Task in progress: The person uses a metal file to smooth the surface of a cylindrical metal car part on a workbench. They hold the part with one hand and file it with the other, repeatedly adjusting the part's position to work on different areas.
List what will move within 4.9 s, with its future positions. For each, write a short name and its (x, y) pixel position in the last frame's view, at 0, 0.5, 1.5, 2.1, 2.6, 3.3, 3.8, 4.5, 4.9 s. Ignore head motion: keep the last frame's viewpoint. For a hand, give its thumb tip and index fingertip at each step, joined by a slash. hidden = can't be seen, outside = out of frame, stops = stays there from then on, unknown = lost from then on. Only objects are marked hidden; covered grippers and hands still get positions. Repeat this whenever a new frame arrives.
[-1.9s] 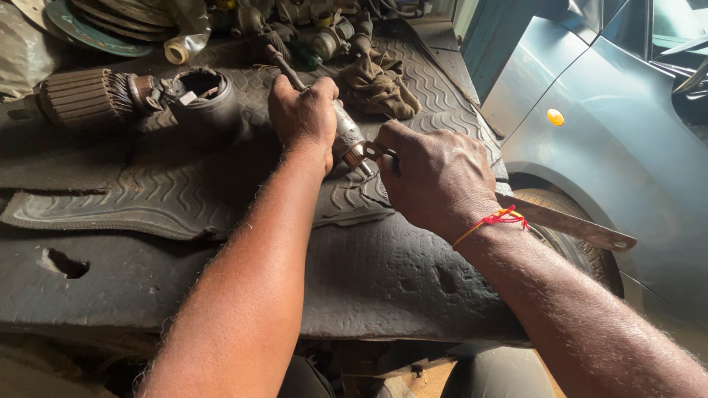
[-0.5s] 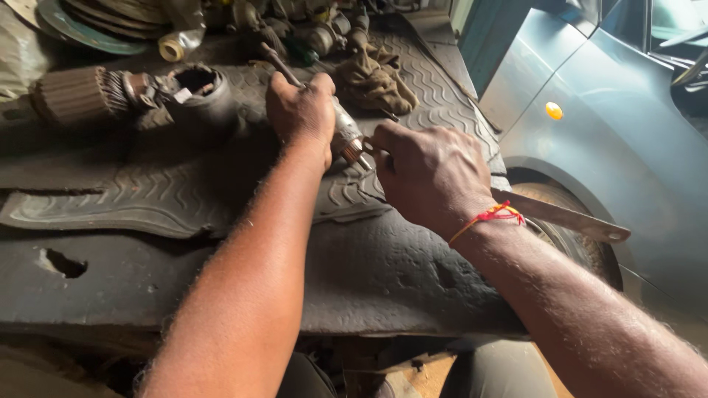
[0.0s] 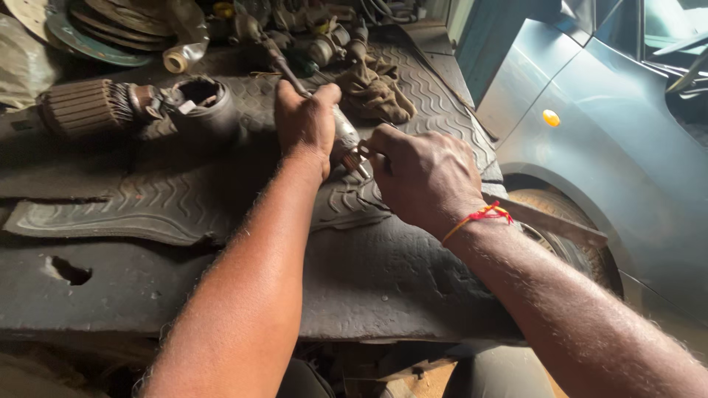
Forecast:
long flat metal file: (503, 207) (509, 203) (493, 198) (498, 202) (490, 200) (493, 201) (490, 201) (490, 201) (497, 203)
left hand: (332, 90)/(314, 88) (320, 88)/(294, 67) (318, 89)/(267, 66) (320, 90)/(270, 65) (323, 90)/(281, 64) (320, 89)/(274, 65) stops
right hand: (373, 156)/(374, 152) (381, 164)/(381, 162) (362, 152)/(361, 145) (369, 155)/(367, 146) stops

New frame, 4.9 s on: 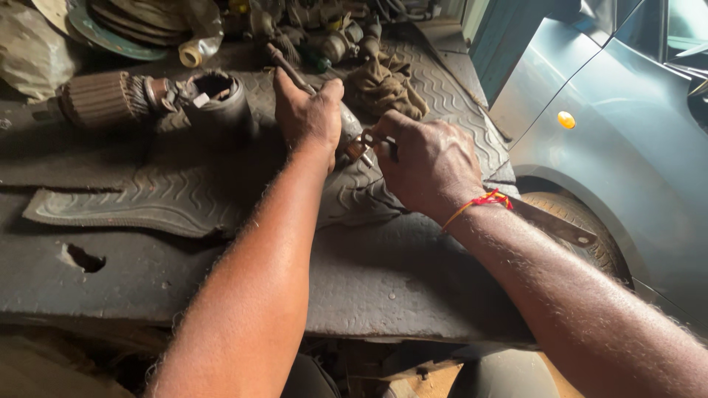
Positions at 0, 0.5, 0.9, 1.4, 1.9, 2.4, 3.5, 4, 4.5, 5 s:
right hand: (375, 144)/(377, 136) (379, 152)/(383, 145) (378, 154)/(380, 144) (375, 150)/(378, 142) (374, 151)/(378, 146) (375, 151)/(375, 143) (377, 152)/(376, 142) (384, 165)/(382, 157) (377, 151)/(378, 146) (376, 147)/(378, 143)

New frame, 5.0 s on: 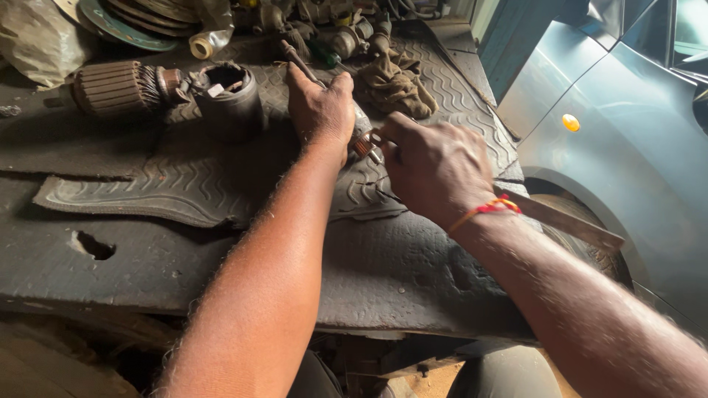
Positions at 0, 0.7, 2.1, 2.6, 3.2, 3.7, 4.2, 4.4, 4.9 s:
long flat metal file: (518, 203) (509, 201) (512, 201) (531, 209) (524, 208) (515, 204) (512, 202) (519, 209) (519, 206)

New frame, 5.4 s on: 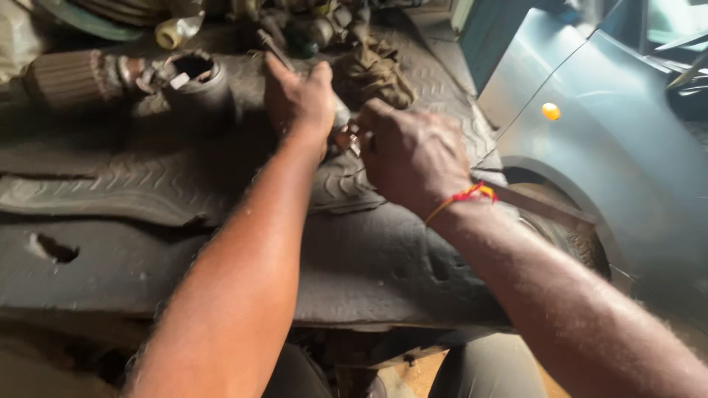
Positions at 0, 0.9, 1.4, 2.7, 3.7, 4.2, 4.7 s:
long flat metal file: (494, 191) (496, 193) (514, 200) (502, 194) (500, 192) (500, 193) (508, 197)
left hand: (326, 63)/(268, 51) (323, 65)/(269, 53) (323, 65)/(271, 47) (325, 63)/(263, 52) (321, 62)/(263, 53) (337, 67)/(270, 49) (342, 72)/(276, 45)
right hand: (364, 132)/(366, 129) (369, 135)/(369, 129) (380, 138)/(380, 132) (366, 139)/(362, 131) (370, 144)/(368, 131) (374, 132)/(374, 128) (377, 157)/(379, 152)

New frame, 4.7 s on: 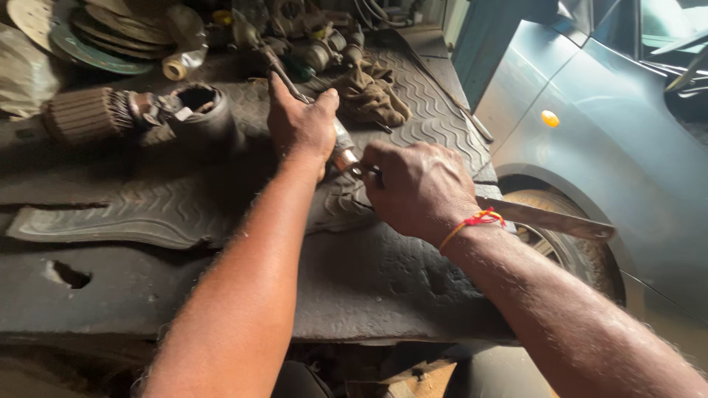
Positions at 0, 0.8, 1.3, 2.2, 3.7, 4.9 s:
left hand: (337, 93)/(273, 70) (336, 94)/(275, 73) (335, 90)/(269, 70) (331, 89)/(269, 73) (322, 86)/(276, 74) (324, 87)/(270, 79)
right hand: (371, 174)/(373, 169) (367, 162)/(370, 156) (366, 161)/(367, 155) (366, 161)/(371, 159) (374, 179)/(374, 176) (361, 163)/(365, 155)

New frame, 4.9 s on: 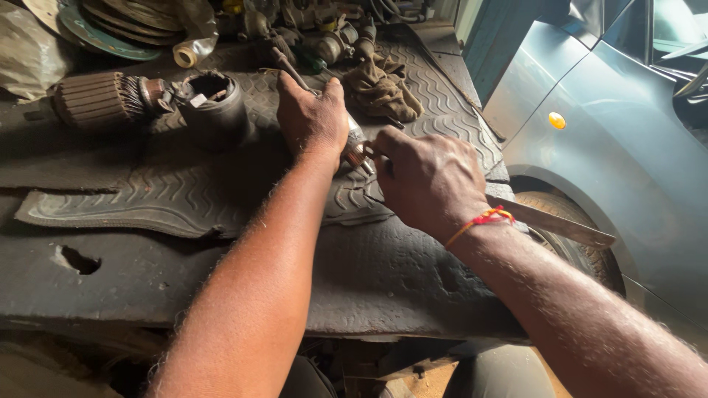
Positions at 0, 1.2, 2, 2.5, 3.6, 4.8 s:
long flat metal file: (509, 208) (511, 210) (512, 211) (523, 208) (515, 215) (511, 207)
left hand: (337, 80)/(282, 69) (334, 81)/(283, 73) (343, 81)/(311, 76) (344, 79)/(313, 75) (341, 80)/(302, 75) (340, 79)/(303, 76)
right hand: (375, 157)/(379, 149) (383, 150)/(387, 152) (381, 149)/(383, 145) (392, 164)/(392, 161) (381, 153)/(385, 152) (382, 147)/(388, 149)

